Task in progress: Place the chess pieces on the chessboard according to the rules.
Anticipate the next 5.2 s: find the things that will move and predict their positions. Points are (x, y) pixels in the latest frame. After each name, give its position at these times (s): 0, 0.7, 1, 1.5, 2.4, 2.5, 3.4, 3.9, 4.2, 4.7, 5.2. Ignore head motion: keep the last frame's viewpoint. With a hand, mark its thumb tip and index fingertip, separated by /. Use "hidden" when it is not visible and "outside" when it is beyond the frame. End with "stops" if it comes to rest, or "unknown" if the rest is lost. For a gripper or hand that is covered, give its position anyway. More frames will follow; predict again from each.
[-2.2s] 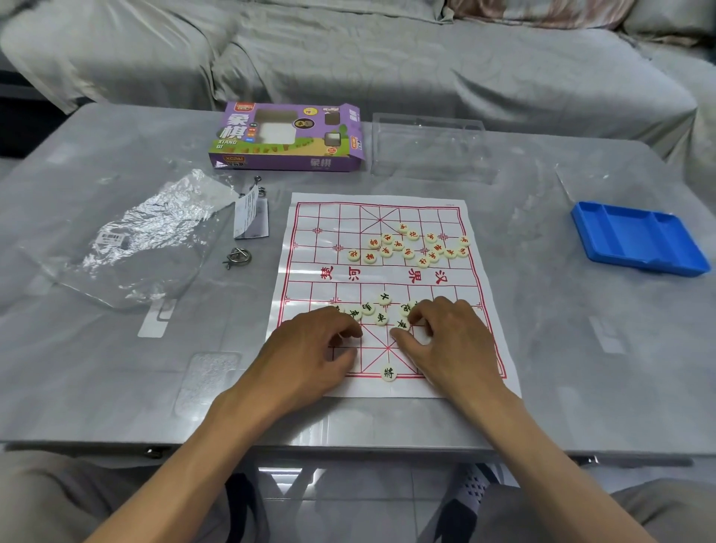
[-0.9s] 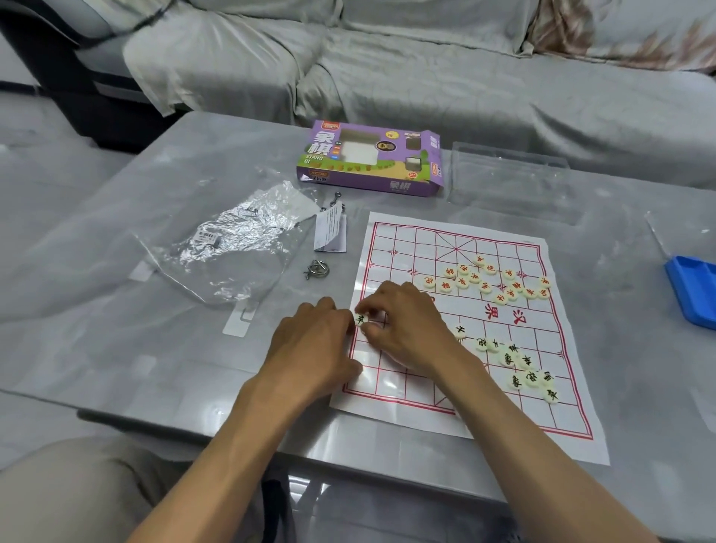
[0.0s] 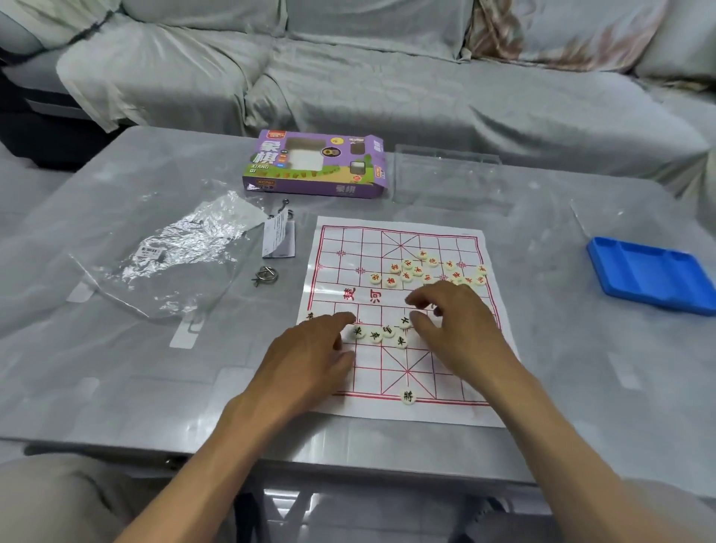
round black soldier piece: (487, 370) (487, 370) (487, 370) (487, 370) (490, 379) (490, 379) (499, 332) stops
round black horse piece: (485, 356) (485, 356) (485, 356) (485, 356) (485, 356) (485, 356) (485, 356) (487, 359) (490, 365) (496, 375) (495, 400)
round black advisor piece: (405, 321) (406, 333) stops
left hand: (353, 345)/(362, 312) (362, 356)/(372, 330) (360, 359)/(366, 337) (357, 362)/(350, 361) (363, 362)/(362, 357) (363, 360)/(363, 355) (363, 361)/(362, 354) (361, 359)/(362, 355) (363, 361)/(362, 356) stops
right hand: (412, 311)/(405, 297) (415, 320)/(395, 324) (429, 312)/(406, 316) (494, 336)/(498, 334) (478, 386)/(499, 375) (482, 389)/(492, 372) (490, 332)/(500, 322) (477, 364)/(492, 356) (479, 368)/(486, 353) (494, 381)/(497, 365) (496, 407)/(496, 392)

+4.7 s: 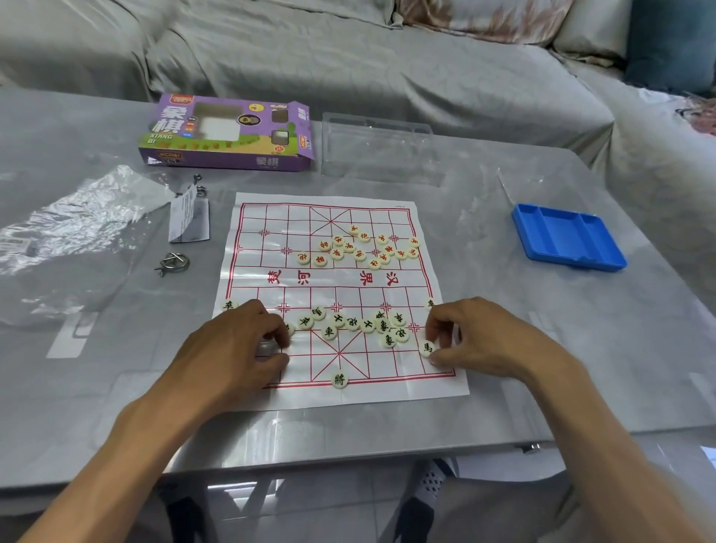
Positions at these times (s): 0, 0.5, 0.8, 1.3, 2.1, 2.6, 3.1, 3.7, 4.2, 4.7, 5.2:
round black horse piece: (427, 348) (426, 373) stops
round black cannon piece: (402, 334) (402, 334) (402, 334) (409, 331) (415, 325) (415, 327) (417, 320) (428, 318) hidden hidden hidden
round black elephant piece: (388, 340) (388, 340) (388, 340) (388, 340) (388, 340) (388, 340) (388, 340) (388, 340) (386, 339) (403, 320) (395, 303)
right hand: (425, 354)/(427, 338) (428, 380)/(427, 365) (404, 335)/(413, 322) (405, 336)/(401, 322) (415, 331)/(403, 317) (410, 332)/(408, 315) (413, 322)/(413, 309) (421, 325)/(422, 311) (383, 341)/(396, 328) (397, 319)/(408, 309) (386, 303)/(398, 294)

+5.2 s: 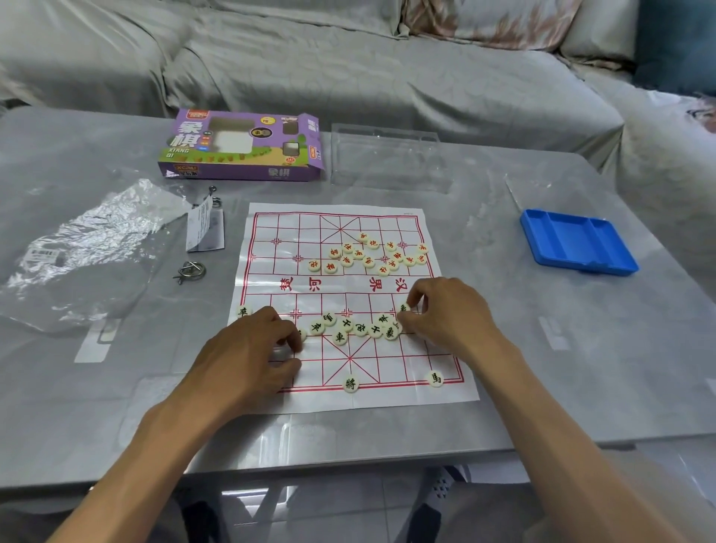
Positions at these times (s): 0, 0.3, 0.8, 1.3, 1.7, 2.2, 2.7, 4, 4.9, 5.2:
round black elephant piece: (405, 309) (399, 320) (428, 370) (411, 379) hidden hidden hidden (408, 379) stops
round black elephant piece: (392, 331) (392, 331) (392, 331) (392, 331) (392, 331) (375, 354) (379, 346) (294, 387) stops
left hand: (303, 353)/(303, 344) (300, 353)/(302, 344) (301, 356)/(302, 345) (301, 356)/(302, 347) (301, 360)/(302, 350) (300, 356)/(302, 347) (300, 355)/(302, 346) (265, 357)/(294, 345) (276, 356)/(297, 344) (275, 352)/(298, 341)
right hand: (396, 309)/(407, 300) (392, 326)/(403, 315) (424, 374)/(436, 365) (403, 378)/(413, 367) (393, 375)/(395, 353) (373, 346)/(367, 347) (371, 346)/(367, 331) (288, 390)/(287, 374) (345, 323)/(334, 318) (343, 326)/(327, 323)

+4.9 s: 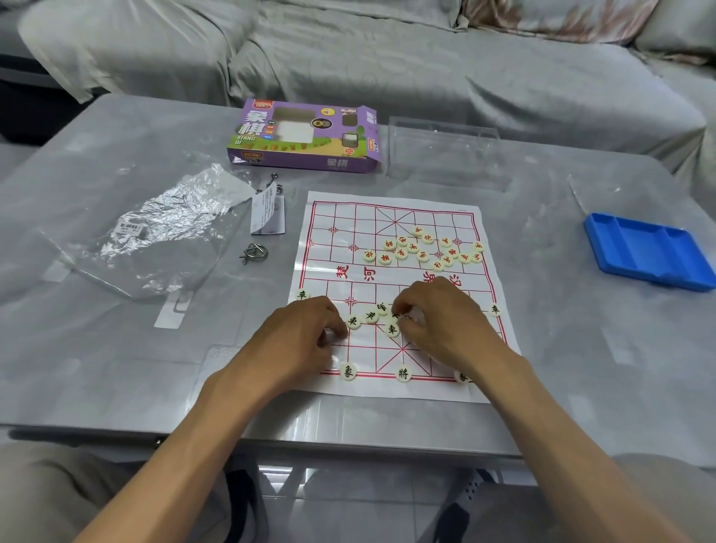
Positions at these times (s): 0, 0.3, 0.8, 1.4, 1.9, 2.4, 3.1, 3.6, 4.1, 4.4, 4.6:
round black advisor piece: hidden hidden (395, 317) (396, 318) (378, 367) (376, 373) stops
round black advisor piece: (428, 321) (428, 321) (428, 321) (428, 321) (428, 321) (428, 321) (428, 316) (425, 321) (433, 371) stops
round black chariot piece: (393, 329) (396, 331) (389, 345) stops
right hand: (400, 314)/(388, 308) (397, 316)/(382, 312) (393, 317)/(384, 304) (390, 317)/(383, 301) (371, 367)/(361, 343) (438, 309)/(429, 291) (421, 313)/(425, 303) (419, 320)/(417, 305) (424, 372)/(424, 355) stops

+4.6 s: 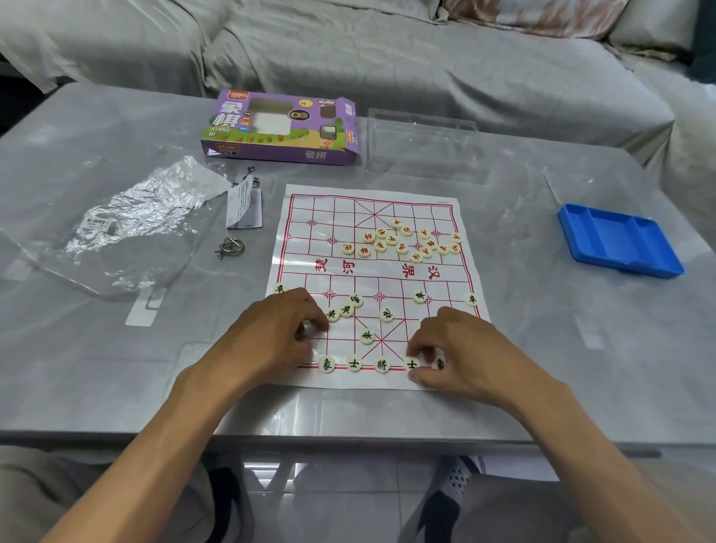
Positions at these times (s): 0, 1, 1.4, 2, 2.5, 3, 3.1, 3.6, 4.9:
round black cannon piece: (455, 319) (455, 319) (455, 319) (455, 319) (455, 319) (456, 319) (443, 307) (404, 294) (455, 317)
right hand: (403, 366)/(402, 347) (420, 296)/(414, 285) (424, 292)/(427, 280) (488, 279)/(486, 270) (458, 312)/(456, 303) (448, 320)/(451, 308) (437, 312)/(441, 300) (398, 300)/(401, 287) (451, 321)/(452, 310)

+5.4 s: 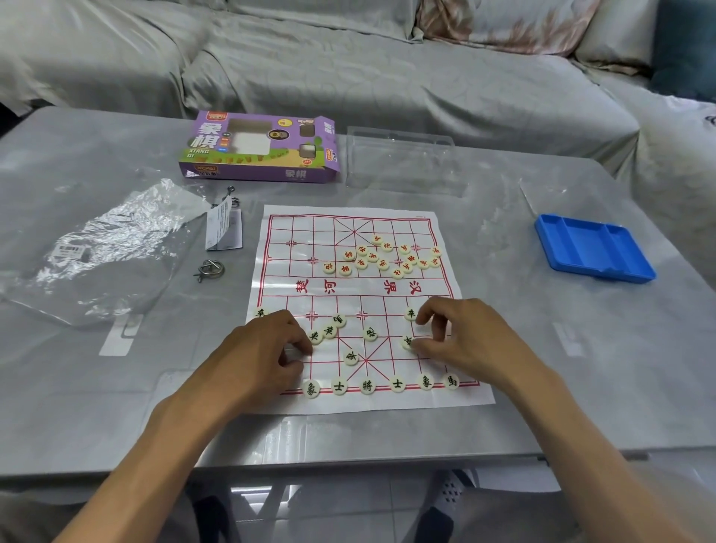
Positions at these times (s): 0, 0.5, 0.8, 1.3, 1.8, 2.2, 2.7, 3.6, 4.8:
round black soldier piece: (408, 341) (407, 343) (407, 343) (365, 301) (365, 309) (364, 312) (366, 317) hidden hidden
round black soldier piece: (330, 331) (330, 331) (330, 331) (330, 331) (330, 331) (330, 331) (330, 331) (330, 331) (312, 311)
left hand: (300, 352)/(316, 346) (300, 351)/(316, 345) (301, 350)/(317, 345) (298, 353)/(315, 347) (298, 352)/(314, 348) (299, 353)/(315, 347) (302, 351)/(318, 345) (293, 355)/(304, 356) (293, 349)/(306, 352)
right hand: (406, 339)/(416, 323) (400, 343)/(399, 326) (397, 341)/(402, 327) (366, 302)/(360, 285) (366, 310)/(358, 294) (364, 311)/(357, 296) (364, 301)/(355, 286) (325, 333)/(325, 313) (317, 310)/(303, 299)

